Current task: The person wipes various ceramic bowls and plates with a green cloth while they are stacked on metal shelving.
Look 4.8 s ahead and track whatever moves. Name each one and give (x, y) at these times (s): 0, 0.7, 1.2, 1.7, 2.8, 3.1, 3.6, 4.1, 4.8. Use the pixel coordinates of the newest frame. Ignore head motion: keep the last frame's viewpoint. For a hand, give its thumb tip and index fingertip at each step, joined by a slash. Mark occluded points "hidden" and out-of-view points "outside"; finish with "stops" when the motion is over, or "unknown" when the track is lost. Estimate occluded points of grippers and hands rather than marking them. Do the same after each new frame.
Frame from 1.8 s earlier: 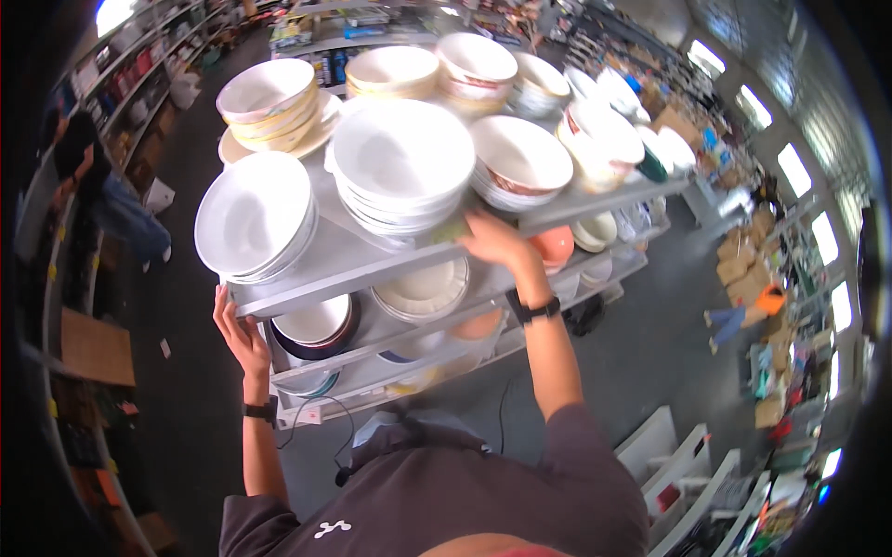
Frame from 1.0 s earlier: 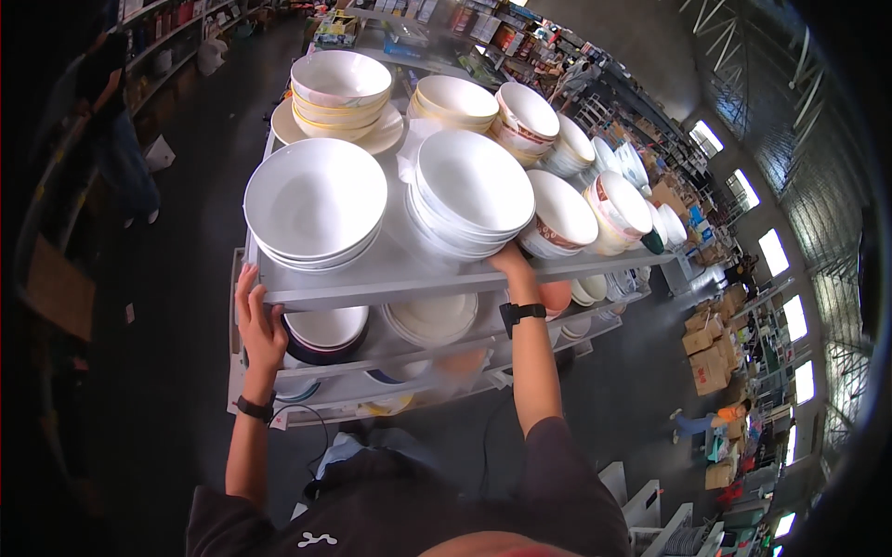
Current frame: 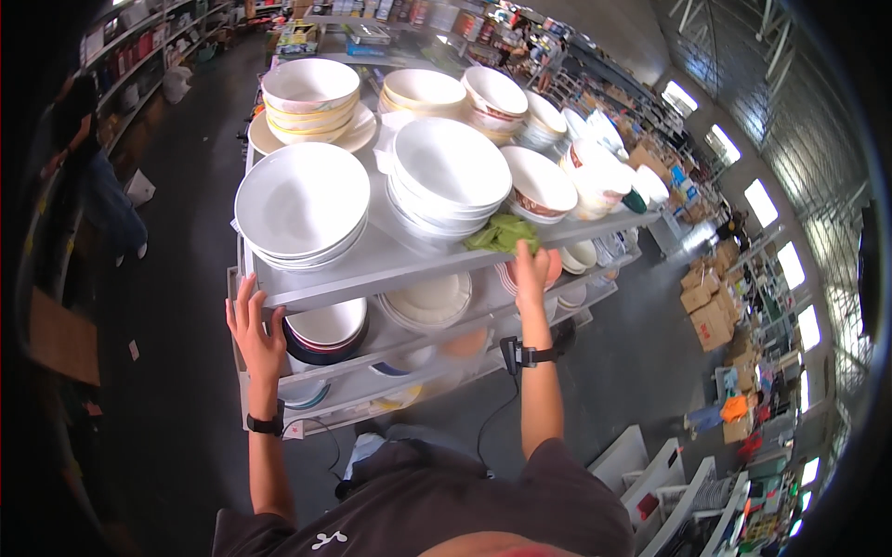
green cloth: (503, 234) (551, 233) (523, 200) hidden (557, 217) (586, 221) (562, 227) (591, 230) (611, 248)
left hand: (278, 307)/(268, 295) (314, 310)/(315, 284) (393, 291)/(393, 256) (405, 289)/(396, 253) (405, 284)/(399, 247) (402, 286)/(401, 248) (513, 308)/(524, 295) (567, 240)/(574, 226) (600, 266)/(592, 254)
right hand: (522, 242)/(523, 238) (548, 246)/(547, 226) (520, 214)/(517, 197) (512, 205)/(508, 191) (579, 212)/(570, 212) (628, 231)/(616, 224) (601, 216)/(595, 218) (618, 224)/(608, 219) (643, 267)/(636, 250)

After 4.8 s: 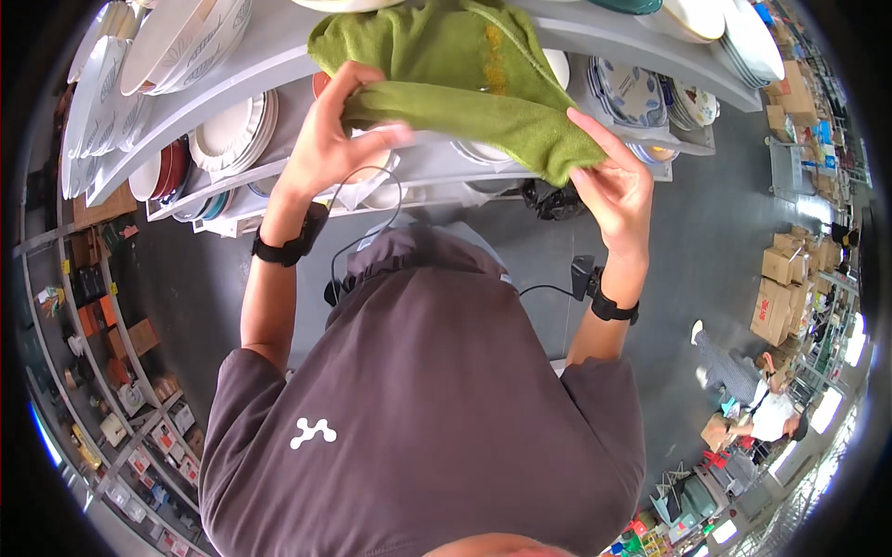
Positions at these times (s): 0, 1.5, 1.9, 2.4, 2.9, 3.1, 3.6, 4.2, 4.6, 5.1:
green cloth: (453, 81) (544, 167) (533, 211) (517, 263) (500, 328) (516, 320) (565, 361) (545, 335) (525, 337) (482, 295)
left hand: (398, 120)/(384, 91) (573, 80)/(578, 83) (503, 125)/(501, 122) (452, 226)/(454, 231) (451, 281)/(452, 278) (462, 294)/(468, 284) (521, 320)/(528, 310) (537, 282)/(536, 269) (490, 323)/(506, 302) (442, 279)/(449, 272)
right hand: (575, 165)/(572, 110) (554, 211)/(548, 189) (573, 255)/(548, 202) (521, 294)/(536, 239) (508, 355)/(523, 312) (517, 380)/(538, 338) (594, 392)/(607, 373) (571, 364)/(572, 354) (548, 360)/(554, 345) (527, 313)/(531, 305)

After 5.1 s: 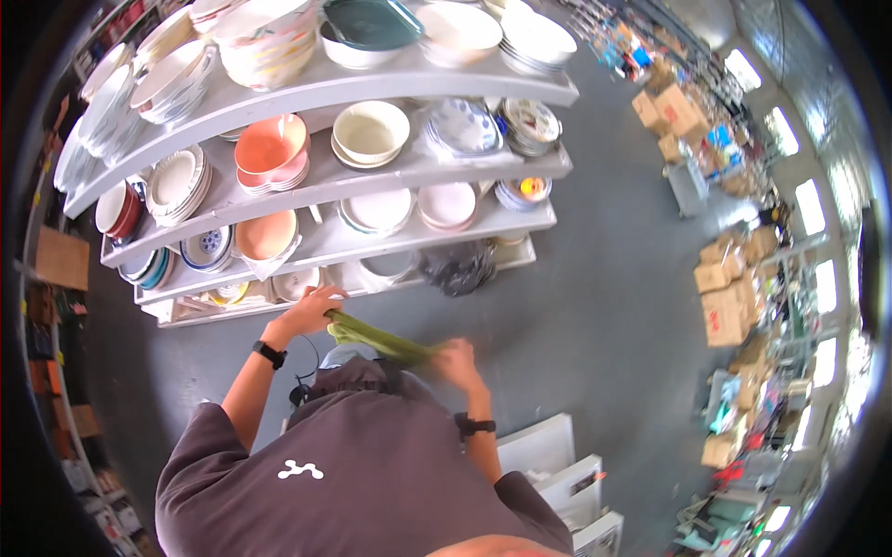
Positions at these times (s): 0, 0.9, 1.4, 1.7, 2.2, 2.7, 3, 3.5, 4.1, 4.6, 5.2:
green cloth: (379, 340) (441, 125) (460, 102) (453, 89) (438, 88) (424, 96) (410, 101) (372, 99) (462, 95) (469, 94) (474, 94)
dark teal oblong dish: (371, 21) (371, 21) (371, 21) (371, 21) (371, 21) (394, 19) (382, 17) (391, 20) stops
left hand: (336, 316)/(342, 310) (377, 102)/(372, 97) (401, 84)/(392, 79) (396, 80)/(385, 73) (402, 104)/(409, 79) (384, 103)/(385, 82) (382, 103)/(382, 80) (326, 109)/(327, 86) (428, 102)/(436, 83) (431, 101)/(429, 81) (440, 99)/(441, 79)
right hand: (432, 361)/(435, 355) (523, 143)/(519, 137) (520, 89)/(514, 82) (499, 94)/(501, 81) (438, 95)/(440, 75) (418, 62)/(415, 55) (409, 57)/(406, 44) (391, 102)/(397, 80) (481, 106)/(484, 85) (482, 108)/(491, 85) (490, 107)/(495, 85)

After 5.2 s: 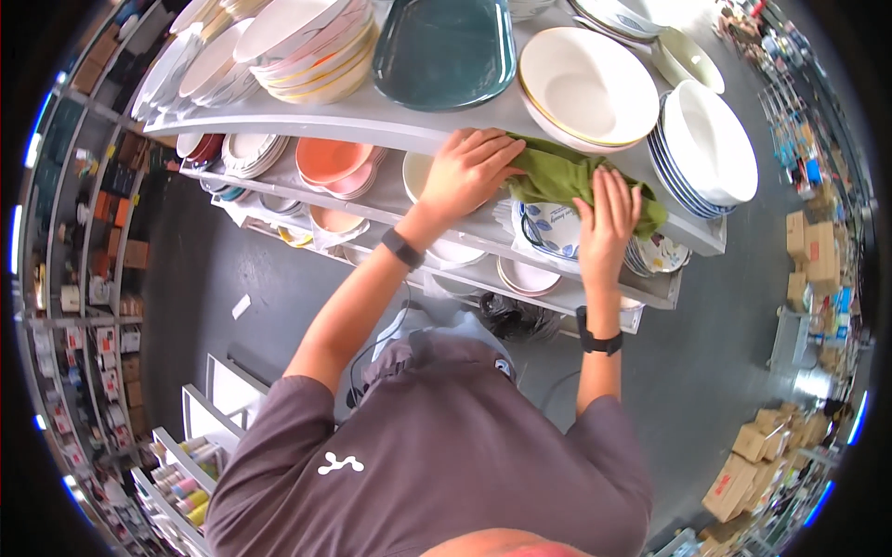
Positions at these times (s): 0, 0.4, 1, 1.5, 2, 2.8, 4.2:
green cloth: (564, 177) (476, 153) (336, 131) (276, 125) (276, 124) (262, 122) (248, 226)
left hand: (513, 170)/(520, 144) (412, 152)/(417, 127) (299, 135)/(291, 116) (262, 147)/(245, 117) (260, 150)/(247, 121) (240, 131)/(232, 113) (239, 221)/(239, 214)
right hand: (584, 199)/(600, 172) (509, 170)/(510, 152) (368, 133)/(359, 118) (268, 141)/(285, 106) (269, 143)/(276, 102) (270, 137)/(271, 107) (258, 217)/(262, 210)

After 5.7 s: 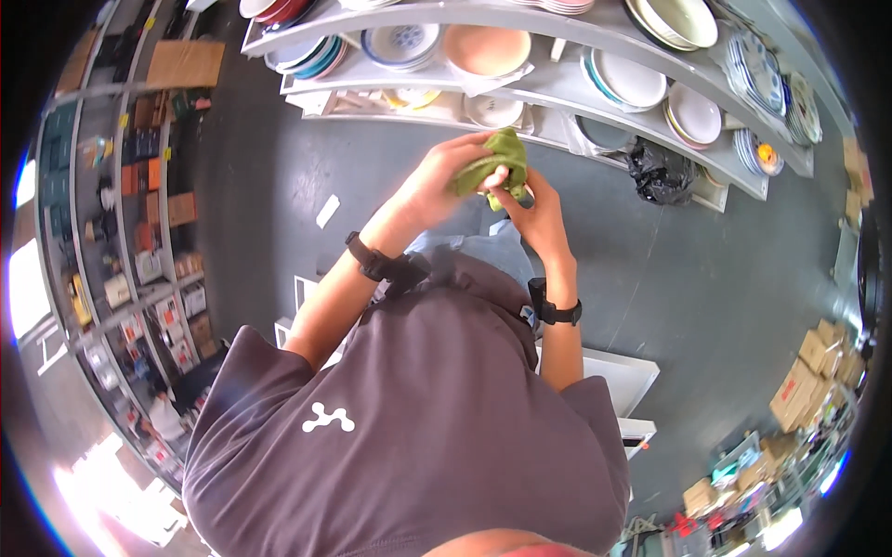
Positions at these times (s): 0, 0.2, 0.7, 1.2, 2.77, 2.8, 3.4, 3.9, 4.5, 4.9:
green cloth: (498, 164) (501, 186) (482, 202) (407, 186) (384, 193) (389, 194) (489, 247) (546, 217) (641, 276) (657, 263)
left hand: (487, 150)/(503, 139) (489, 173)/(504, 157) (452, 175)/(460, 180) (362, 160)/(371, 169) (305, 156)/(311, 151) (318, 159)/(324, 154) (480, 244)/(493, 235) (547, 143)/(546, 135) (593, 219)/(589, 227) (598, 195)/(617, 209)
right hand: (498, 190)/(503, 171) (525, 192)/(529, 176) (526, 176)/(511, 170) (440, 167)/(438, 165) (514, 198)/(526, 161) (503, 210)/(516, 172) (497, 255)/(514, 217) (553, 267)/(559, 238) (637, 303)/(678, 262) (687, 336)/(728, 262)

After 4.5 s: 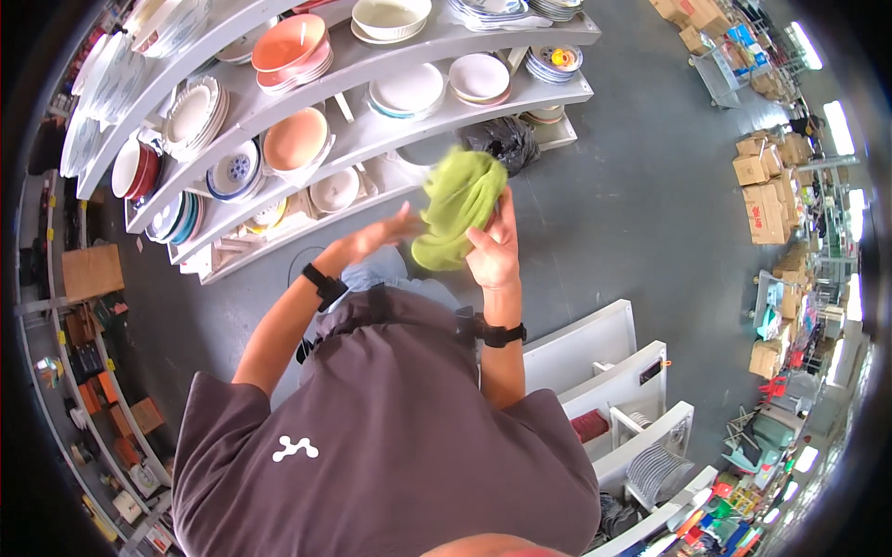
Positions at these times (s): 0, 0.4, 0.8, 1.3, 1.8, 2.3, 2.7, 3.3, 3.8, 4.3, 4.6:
green cloth: (457, 206) (467, 188) (466, 168) (432, 211) (437, 225) (392, 154) (374, 143) (370, 136) (370, 136) (371, 126) (352, 98)
left hand: (409, 204)/(426, 218) (395, 182)/(425, 184) (406, 162)/(410, 156) (393, 227)/(408, 220) (417, 246)/(414, 244) (358, 172)/(354, 171) (388, 152)/(375, 141) (375, 134)/(361, 129) (377, 136)/(364, 128) (381, 146)/(372, 134) (421, 217)/(418, 210)
right hand: (467, 227)/(485, 173) (516, 205)/(521, 134) (509, 172)/(517, 152) (470, 191)/(467, 182) (482, 218)/(480, 212) (414, 134)/(412, 131) (389, 149)/(388, 135) (382, 138)/(378, 122) (387, 139)/(383, 121) (380, 109)/(383, 104) (361, 86)/(362, 80)

